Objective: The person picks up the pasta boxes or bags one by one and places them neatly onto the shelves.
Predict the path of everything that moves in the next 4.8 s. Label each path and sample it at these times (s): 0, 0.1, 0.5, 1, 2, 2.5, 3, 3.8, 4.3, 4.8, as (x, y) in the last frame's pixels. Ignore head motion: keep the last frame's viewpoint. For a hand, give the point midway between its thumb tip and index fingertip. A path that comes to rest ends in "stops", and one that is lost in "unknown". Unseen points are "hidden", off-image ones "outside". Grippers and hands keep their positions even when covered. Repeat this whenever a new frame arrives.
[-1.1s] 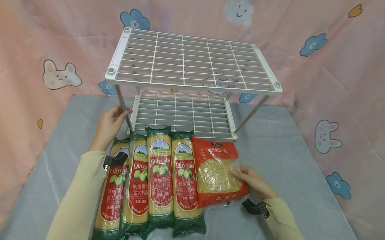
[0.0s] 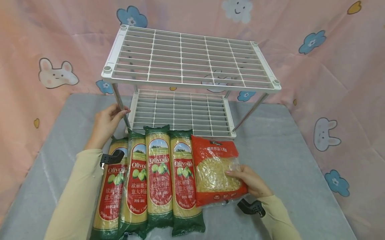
red bag of fusilli pasta: (218, 171) (218, 171) (218, 170) (217, 171) (218, 172) (217, 170) (217, 169) (221, 158) (224, 148) (220, 140)
right hand: (230, 171) (230, 171) (229, 171) (229, 169) (231, 168) (230, 166) (231, 164) (237, 151) (242, 141) (239, 131)

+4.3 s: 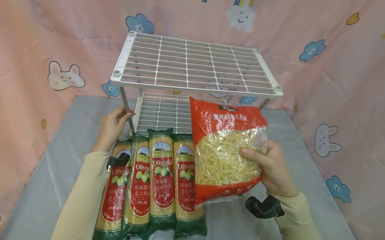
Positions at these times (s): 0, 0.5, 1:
red bag of fusilli pasta: (227, 151) (224, 142) (214, 117)
right hand: (245, 144) (242, 134) (233, 110)

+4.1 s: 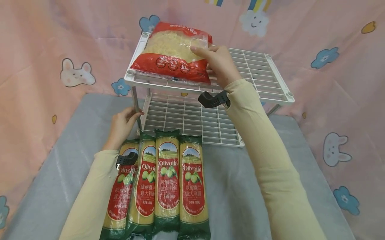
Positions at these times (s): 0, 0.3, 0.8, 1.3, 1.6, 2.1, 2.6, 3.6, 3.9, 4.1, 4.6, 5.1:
right hand: (197, 54) (203, 59) (215, 70) (223, 81) (224, 98) (220, 134) (218, 154) (211, 178) (209, 181) (207, 183) (203, 186) (202, 185)

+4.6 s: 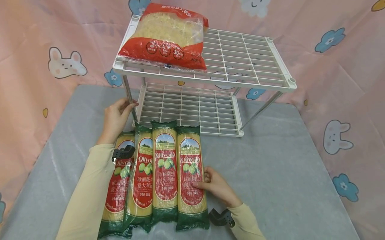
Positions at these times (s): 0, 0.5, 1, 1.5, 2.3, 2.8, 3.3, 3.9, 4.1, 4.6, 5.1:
green Olivoila spaghetti pack: (191, 177) (192, 177) (192, 180) (194, 181) (196, 178) (199, 176) (203, 175) (213, 172) (216, 170) (222, 165) (229, 148)
right hand: (201, 178) (200, 177) (198, 180) (199, 180) (203, 178) (207, 175) (211, 175) (220, 175) (223, 174) (231, 171) (237, 153)

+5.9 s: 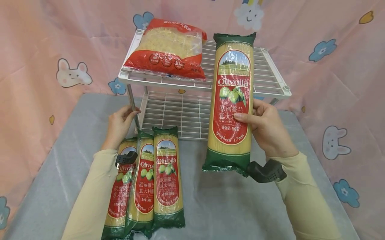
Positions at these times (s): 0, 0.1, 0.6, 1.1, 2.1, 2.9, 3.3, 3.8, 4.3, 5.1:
green Olivoila spaghetti pack: (232, 103) (232, 99) (235, 80) (230, 62) (224, 62) (224, 65) stops
right hand: (238, 107) (239, 102) (240, 83) (235, 65) (231, 63) (242, 70) (249, 74) (253, 100) (227, 136) (192, 174)

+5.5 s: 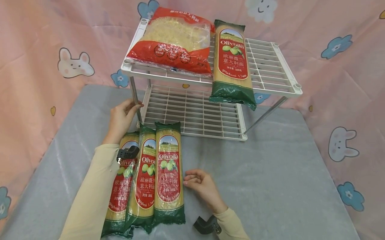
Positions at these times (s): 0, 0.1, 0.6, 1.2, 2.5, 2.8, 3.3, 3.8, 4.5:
green Olivoila spaghetti pack: (169, 173) (169, 173) (169, 173) (168, 174) (170, 177) (170, 178) (171, 179) (179, 180) (202, 180)
right hand: (190, 177) (189, 178) (184, 182) (179, 186) (176, 190) (175, 189) (177, 189) (184, 190) (207, 188)

